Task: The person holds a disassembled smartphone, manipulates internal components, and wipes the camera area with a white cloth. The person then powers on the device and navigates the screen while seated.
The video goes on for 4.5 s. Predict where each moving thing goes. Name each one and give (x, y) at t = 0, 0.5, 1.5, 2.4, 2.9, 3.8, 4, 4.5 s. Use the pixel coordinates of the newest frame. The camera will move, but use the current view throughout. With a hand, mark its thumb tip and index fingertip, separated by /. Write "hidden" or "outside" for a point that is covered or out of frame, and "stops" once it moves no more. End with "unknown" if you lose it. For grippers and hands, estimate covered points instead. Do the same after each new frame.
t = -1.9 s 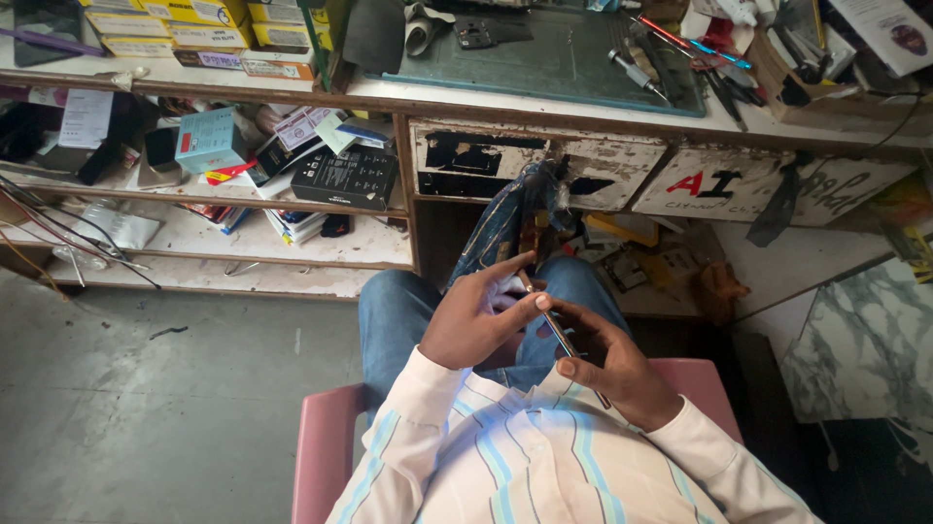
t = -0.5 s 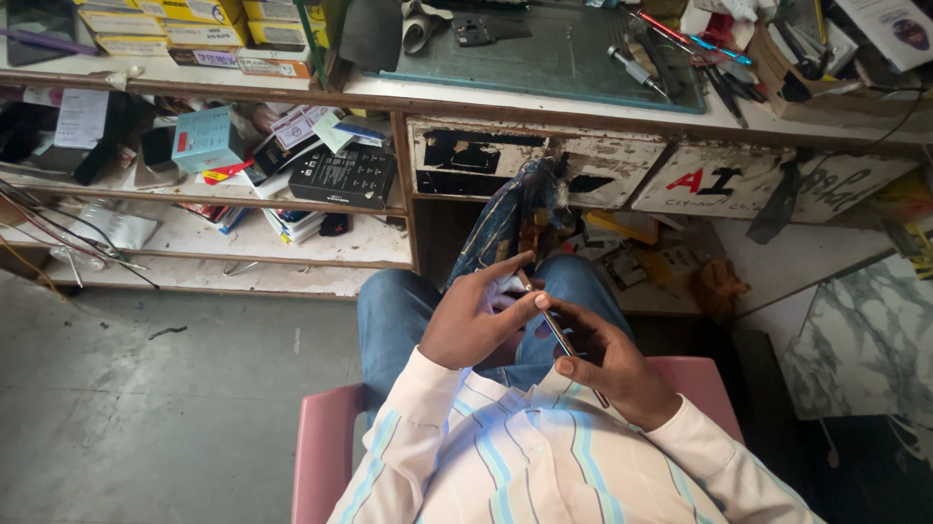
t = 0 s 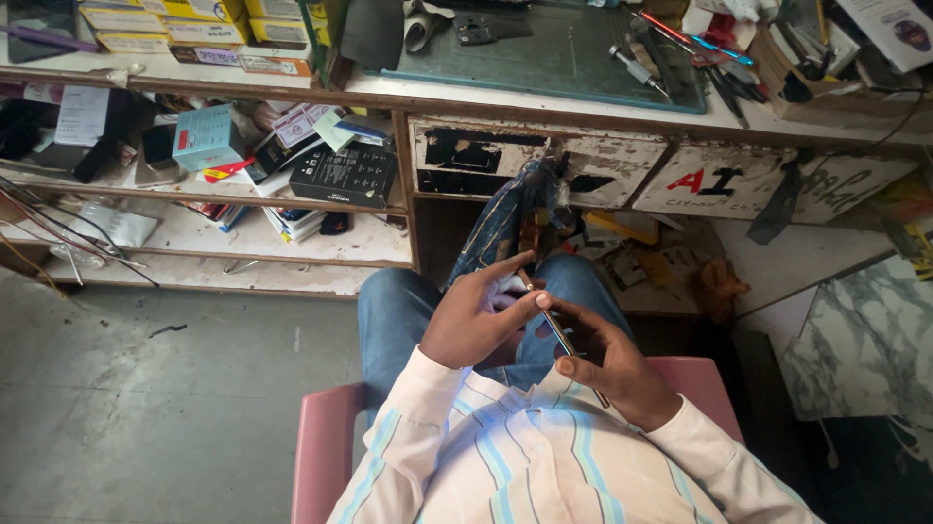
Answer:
smartphone: (561, 336) (562, 337) (561, 337) (562, 338) (560, 338) (570, 332) (567, 333) (564, 317)
left hand: (545, 301)/(534, 255) (546, 302)/(534, 255) (545, 302)/(536, 261) (547, 303)/(535, 259) (546, 302)/(535, 260) (534, 298)/(535, 267) (530, 294)/(534, 267) (527, 281)/(527, 245)
right hand: (563, 366)/(545, 302) (563, 366)/(545, 302) (563, 365)/(543, 304) (561, 365)/(542, 304) (562, 365)/(543, 304) (618, 312)/(540, 318) stops

